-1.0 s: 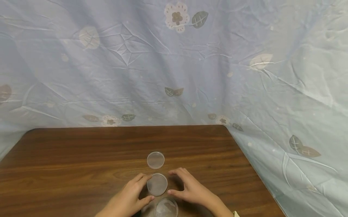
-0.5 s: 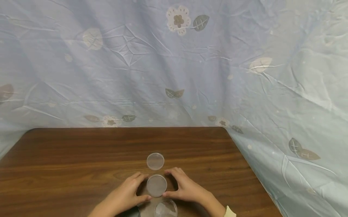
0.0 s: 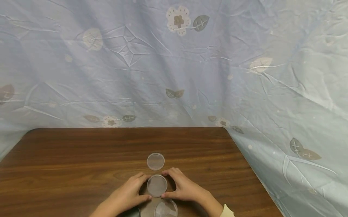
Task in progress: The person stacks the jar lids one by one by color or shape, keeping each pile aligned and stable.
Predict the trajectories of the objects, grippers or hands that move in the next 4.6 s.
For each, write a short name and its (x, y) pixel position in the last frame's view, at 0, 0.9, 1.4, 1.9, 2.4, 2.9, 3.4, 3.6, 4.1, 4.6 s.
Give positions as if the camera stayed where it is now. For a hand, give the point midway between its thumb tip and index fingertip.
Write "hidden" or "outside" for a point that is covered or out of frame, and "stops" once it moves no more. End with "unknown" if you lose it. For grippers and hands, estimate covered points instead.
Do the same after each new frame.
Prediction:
clear round plastic lid: (157, 186) (157, 186) (157, 185) (157, 185) (161, 191) (164, 198) (164, 204) (165, 205) (165, 207) (166, 209)
left hand: (152, 187) (153, 186) (153, 185) (153, 184) (157, 189) (160, 197) (160, 203) (160, 203) (163, 206) (164, 209)
right hand: (161, 185) (159, 185) (159, 185) (160, 184) (164, 189) (166, 197) (167, 202) (167, 204) (168, 207) (169, 209)

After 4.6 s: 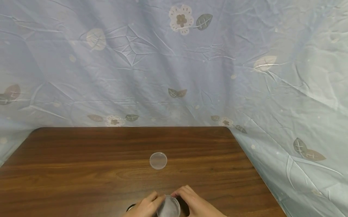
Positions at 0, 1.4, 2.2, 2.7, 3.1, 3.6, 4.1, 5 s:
left hand: (167, 208) (169, 207) (168, 207) (161, 186) (149, 162) (150, 159) (152, 160) (154, 160)
right hand: (171, 208) (173, 209) (173, 207) (175, 185) (172, 170) (168, 163) (163, 161) (160, 160)

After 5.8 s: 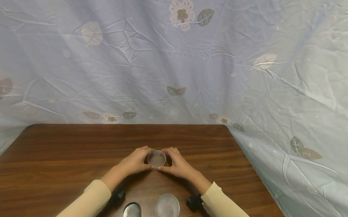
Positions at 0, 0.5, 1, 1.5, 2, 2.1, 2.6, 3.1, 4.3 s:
clear round plastic lid: (157, 159) (159, 163) (160, 172) (163, 184) (167, 195) (167, 197) (168, 203) stops
left hand: (153, 158) (154, 162) (156, 172) (159, 185) (162, 194) (163, 196) (166, 202) stops
right hand: (159, 160) (162, 164) (163, 173) (166, 185) (169, 195) (170, 197) (172, 203) (173, 206) (172, 206)

